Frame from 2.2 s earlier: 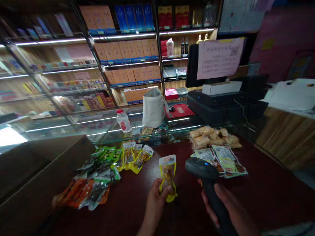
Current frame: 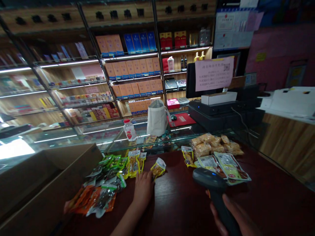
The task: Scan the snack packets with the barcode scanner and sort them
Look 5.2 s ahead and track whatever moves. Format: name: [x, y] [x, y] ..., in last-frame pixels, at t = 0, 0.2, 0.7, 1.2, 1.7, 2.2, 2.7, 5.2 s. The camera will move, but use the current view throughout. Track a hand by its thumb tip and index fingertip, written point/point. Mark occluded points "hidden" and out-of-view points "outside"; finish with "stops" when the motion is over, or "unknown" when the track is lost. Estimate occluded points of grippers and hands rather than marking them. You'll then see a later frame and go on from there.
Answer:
black handheld barcode scanner: hidden [214, 188] [217, 190] [210, 189] [203, 186] [205, 187] [204, 187] hidden
yellow snack packet: [157, 169] [162, 176] [167, 180] [169, 180] [168, 179] [169, 179] [169, 179] [189, 155]
left hand: [151, 181]/[152, 173] [155, 184]/[153, 178] [166, 187]/[161, 190] [169, 184]/[167, 192] [168, 185]/[167, 191] [168, 184]/[167, 191] [167, 184]/[167, 190] [135, 166]/[130, 158]

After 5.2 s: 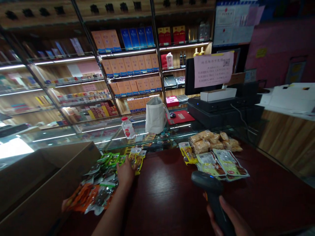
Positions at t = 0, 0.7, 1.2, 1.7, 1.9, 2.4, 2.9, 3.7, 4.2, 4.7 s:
black handheld barcode scanner: hidden [210, 192] [209, 196] [207, 197] [207, 198] [205, 186] [194, 175] [199, 179] [237, 176] [252, 180]
yellow snack packet: [134, 160] [144, 172] [146, 175] [150, 177] [156, 180] [159, 168] [157, 166] [158, 164] [182, 153] [192, 149]
left hand: [134, 164]/[128, 157] [142, 182]/[140, 172] [146, 184]/[141, 179] [146, 186]/[142, 182] [153, 185]/[150, 178] [160, 172]/[155, 172] [158, 173]/[157, 170] [157, 171]/[154, 169] [182, 156]/[179, 155] [193, 150]/[190, 150]

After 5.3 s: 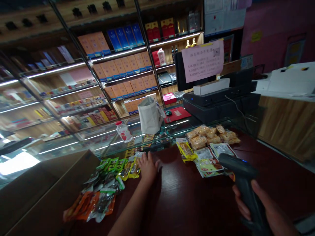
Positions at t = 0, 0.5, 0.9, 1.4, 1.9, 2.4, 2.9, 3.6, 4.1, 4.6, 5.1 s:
black handheld barcode scanner: [242, 177] [222, 173] [223, 175] [217, 177] [203, 183] [200, 186] [202, 189] [203, 189] [214, 183] [227, 185] [218, 183]
yellow snack packet: [136, 165] [146, 166] [146, 174] [156, 174] [157, 174] [157, 173] [158, 172] [158, 173] [169, 168] [178, 157] [177, 158]
yellow snack packet: [127, 168] [127, 168] [127, 168] [127, 168] [127, 168] [127, 168] [127, 168] [127, 168] [127, 168] [127, 168] [131, 162]
left hand: [159, 160]/[151, 153] [143, 174]/[142, 166] [147, 178]/[142, 177] [159, 183]/[154, 183] [159, 182]/[155, 188] [160, 182]/[155, 189] [161, 182]/[157, 188] [161, 181]/[156, 187] [171, 171]/[166, 172] [179, 160]/[176, 160] [138, 166]/[130, 162]
right hand: [247, 183]/[233, 188] [226, 177]/[215, 182] [228, 178]/[218, 186] [222, 182]/[210, 184] [208, 188]/[198, 196] [206, 190]/[197, 202] [207, 193]/[199, 205] [210, 194]/[197, 199] [220, 187]/[206, 188] [233, 192]/[219, 191] [224, 188]/[211, 192]

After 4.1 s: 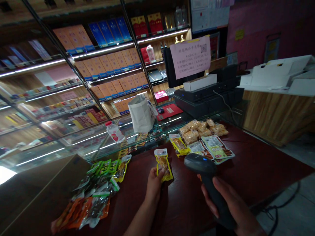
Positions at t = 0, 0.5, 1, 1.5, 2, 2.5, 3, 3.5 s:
black handheld barcode scanner: [206, 174] [217, 174] [209, 173] [206, 176] [202, 178] [201, 179] [193, 180] [179, 177]
yellow snack packet: [163, 165] [171, 153] stops
yellow snack packet: [122, 168] [122, 168] [124, 164] [129, 164] [147, 178] [154, 175] [154, 172] [149, 172]
left hand: [165, 168]/[161, 169] [173, 156]/[170, 157] [132, 167]/[123, 164] [128, 170]/[124, 164] [147, 180]/[143, 176] [153, 182]/[149, 183] [153, 179]/[149, 185] [148, 180]/[145, 187]
right hand: [211, 177]/[199, 179] [223, 179]/[210, 181] [214, 177]/[204, 183] [212, 181]/[200, 185] [207, 182]/[197, 187] [206, 183]/[196, 188] [196, 184]/[190, 193] [182, 181]/[177, 192]

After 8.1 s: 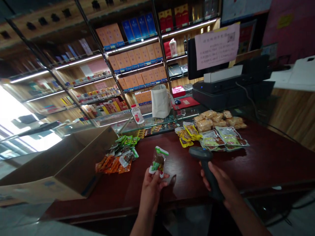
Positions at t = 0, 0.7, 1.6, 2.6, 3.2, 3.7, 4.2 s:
black handheld barcode scanner: [205, 161] [208, 159] [207, 158] [207, 158] [211, 163] [216, 166] [219, 171]
clear snack packet with green top: [158, 161] [175, 170] [174, 165] [176, 169] [179, 169] [182, 163] [184, 156]
left hand: [161, 171]/[157, 170] [168, 171]/[167, 170] [177, 172]/[174, 171] [167, 172]/[168, 172] [176, 174]/[170, 163] [178, 167]/[174, 167] [178, 162]/[175, 165]
right hand: [208, 162]/[200, 166] [211, 160]/[202, 163] [209, 160]/[205, 168] [209, 160]/[202, 163] [214, 166]/[208, 172] [218, 170]/[214, 180] [221, 175]/[216, 185]

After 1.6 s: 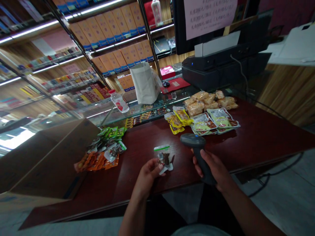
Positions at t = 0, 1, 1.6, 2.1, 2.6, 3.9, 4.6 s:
black handheld barcode scanner: [197, 147] [198, 147] [201, 152] [207, 155] [211, 161] [237, 154] [232, 156]
clear snack packet with green top: [163, 158] [165, 161] [169, 159] [170, 155] [173, 148] [186, 135] [186, 135]
left hand: [165, 165]/[163, 163] [156, 165]/[156, 165] [166, 165]/[159, 153] [167, 159]/[163, 159] [166, 155]/[164, 157] [181, 134]/[181, 138] [118, 155]/[112, 150]
right hand: [200, 150]/[195, 157] [200, 150]/[192, 152] [205, 156]/[198, 161] [209, 160]/[205, 170] [213, 166]/[207, 176] [244, 161]/[228, 160] [236, 162]/[222, 163]

